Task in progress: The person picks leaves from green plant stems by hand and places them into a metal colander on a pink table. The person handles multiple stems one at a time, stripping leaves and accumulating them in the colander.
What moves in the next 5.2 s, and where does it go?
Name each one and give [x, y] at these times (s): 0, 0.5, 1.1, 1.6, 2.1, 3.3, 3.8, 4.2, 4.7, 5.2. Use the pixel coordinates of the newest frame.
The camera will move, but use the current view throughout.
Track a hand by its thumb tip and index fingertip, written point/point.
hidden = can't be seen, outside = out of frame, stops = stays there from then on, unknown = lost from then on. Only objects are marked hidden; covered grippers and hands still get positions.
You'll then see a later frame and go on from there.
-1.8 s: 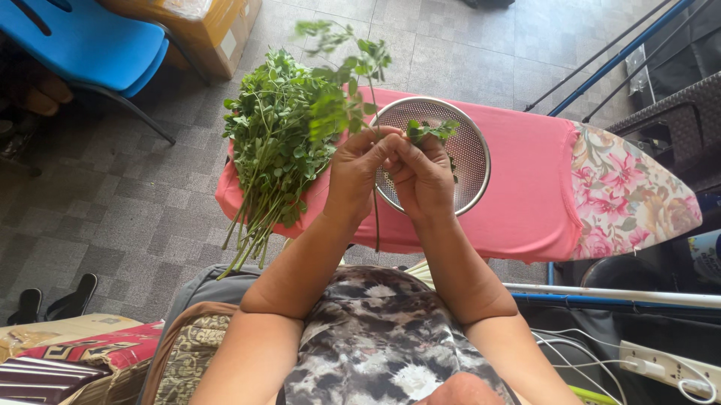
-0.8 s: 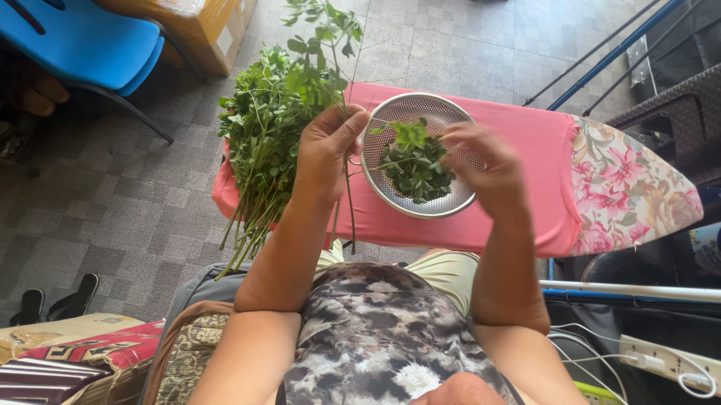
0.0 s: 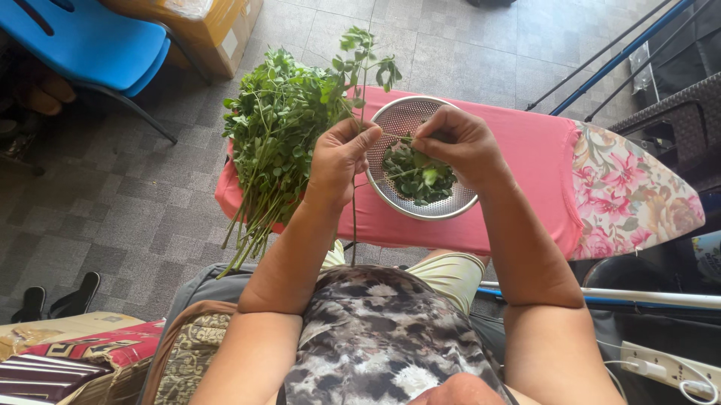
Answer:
long green plant stem: [359, 144] [344, 144] [345, 148] [348, 153] [358, 158] [362, 159] [365, 163] [360, 157] [361, 146] [361, 144]
left hand: [374, 131]/[372, 129] [361, 126]/[360, 125] [340, 121]/[351, 146] [332, 125]/[339, 156] [317, 129]/[366, 123] [382, 148]/[383, 142] [390, 154]/[386, 151] [378, 143]/[375, 139] [376, 125]/[369, 121] [377, 133]/[370, 129]
right hand: [419, 144]/[423, 137] [453, 146]/[454, 138] [430, 114]/[418, 108] [390, 138]/[375, 114] [396, 106]/[396, 108] [396, 153]/[395, 142] [406, 155]/[402, 146] [438, 133]/[435, 122] [388, 159]/[387, 141] [395, 135]/[394, 128]

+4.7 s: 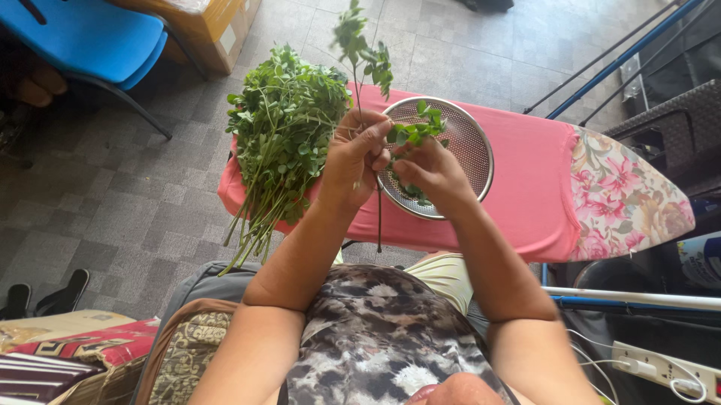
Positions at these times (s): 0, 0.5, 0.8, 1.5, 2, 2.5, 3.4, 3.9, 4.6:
long green plant stem: [367, 146] [367, 145] [359, 152] [354, 147] [355, 147] [346, 155] [351, 148] stops
left hand: [382, 126]/[376, 122] [384, 134]/[377, 130] [369, 124]/[362, 123] [373, 139]/[365, 134] [374, 140]/[365, 136] [353, 133]/[347, 131] [367, 157]/[370, 150] [360, 159]/[360, 162] [353, 137]/[354, 140]
right hand: [394, 160]/[392, 142] [402, 137]/[401, 130] [412, 140]/[414, 136] [402, 132]/[397, 123] [412, 148]/[418, 143] [469, 147]/[469, 140] [410, 148]/[400, 139] [426, 137]/[422, 131] [418, 132]/[423, 109]

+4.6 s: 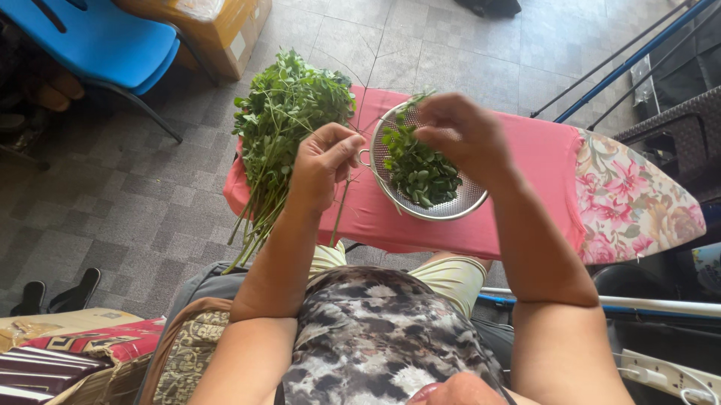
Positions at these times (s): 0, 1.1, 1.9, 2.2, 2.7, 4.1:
thin green sprig: [365, 149] [367, 152] [337, 152] [339, 148] [317, 172] hidden
left hand: [355, 140]/[356, 143] [360, 156]/[360, 158] [333, 144]/[333, 148] [337, 151]/[334, 153] [317, 147]/[320, 150] [419, 178]/[423, 141]
right hand: [419, 135]/[424, 112] [447, 149]/[448, 144] [411, 131]/[416, 123] [428, 141]/[432, 137] [491, 129]/[494, 123] [432, 167]/[430, 162]

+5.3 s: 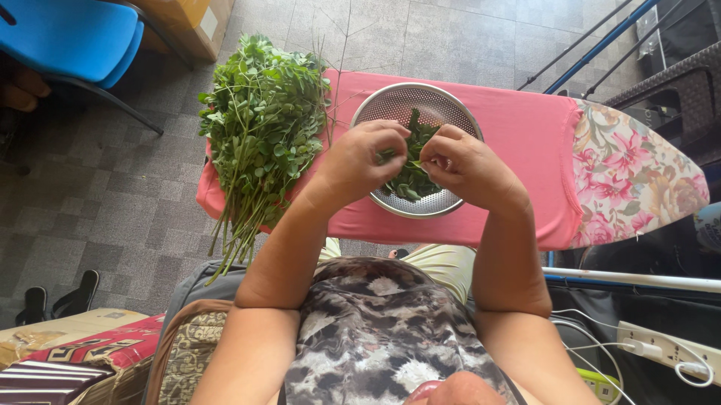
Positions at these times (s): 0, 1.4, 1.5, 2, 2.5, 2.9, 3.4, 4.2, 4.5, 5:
left hand: [404, 162]/[400, 154] [382, 153]/[389, 136] [382, 157]/[390, 143] [404, 170]/[399, 161] [398, 153]/[399, 149] [413, 163]/[413, 145] [392, 153]/[393, 146] [405, 157]/[412, 152] [402, 155]/[407, 153] [410, 159]/[408, 147]
right hand: [424, 169]/[423, 161] [396, 194]/[400, 180] [403, 187]/[403, 180] [417, 175]/[419, 165] [427, 164]/[427, 148] [420, 158]/[422, 156] [440, 157]/[444, 155] [411, 153]/[410, 144] [416, 138]/[420, 133] [416, 142]/[416, 138]

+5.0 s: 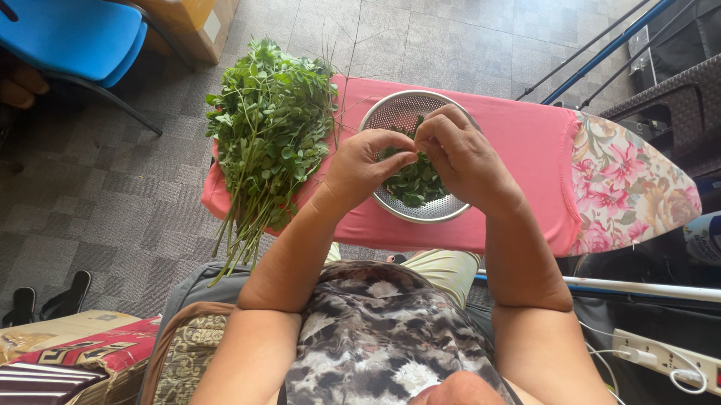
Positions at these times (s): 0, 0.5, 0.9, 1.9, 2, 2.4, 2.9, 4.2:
left hand: [415, 160]/[413, 148] [404, 162]/[399, 156] [401, 190]/[400, 198] [395, 156]/[395, 146] [408, 160]/[406, 137] [410, 145]/[412, 140] stops
right hand: [422, 143]/[422, 139] [434, 122]/[437, 122] [363, 127]/[341, 116] [432, 148]/[435, 141] [434, 140]/[434, 135] [433, 144]/[435, 134] [435, 142]/[438, 140] [418, 176]/[418, 166]

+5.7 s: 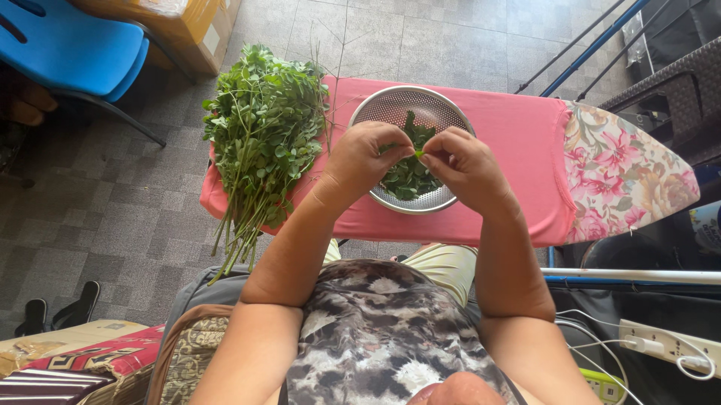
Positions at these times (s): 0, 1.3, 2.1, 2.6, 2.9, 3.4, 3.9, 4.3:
left hand: [412, 151]/[409, 145] [351, 150]/[347, 130] [410, 159]/[405, 140] [387, 154]/[389, 147] [405, 159]/[401, 151] [320, 157]/[312, 159] [403, 183]/[402, 149] [409, 165]/[407, 159]
right hand: [423, 159]/[426, 155] [415, 134]/[404, 132] [411, 153]/[410, 147] [427, 154]/[427, 149] [416, 160]/[415, 151] [429, 182]/[421, 175] [420, 173]/[419, 165] [418, 167]/[419, 161]

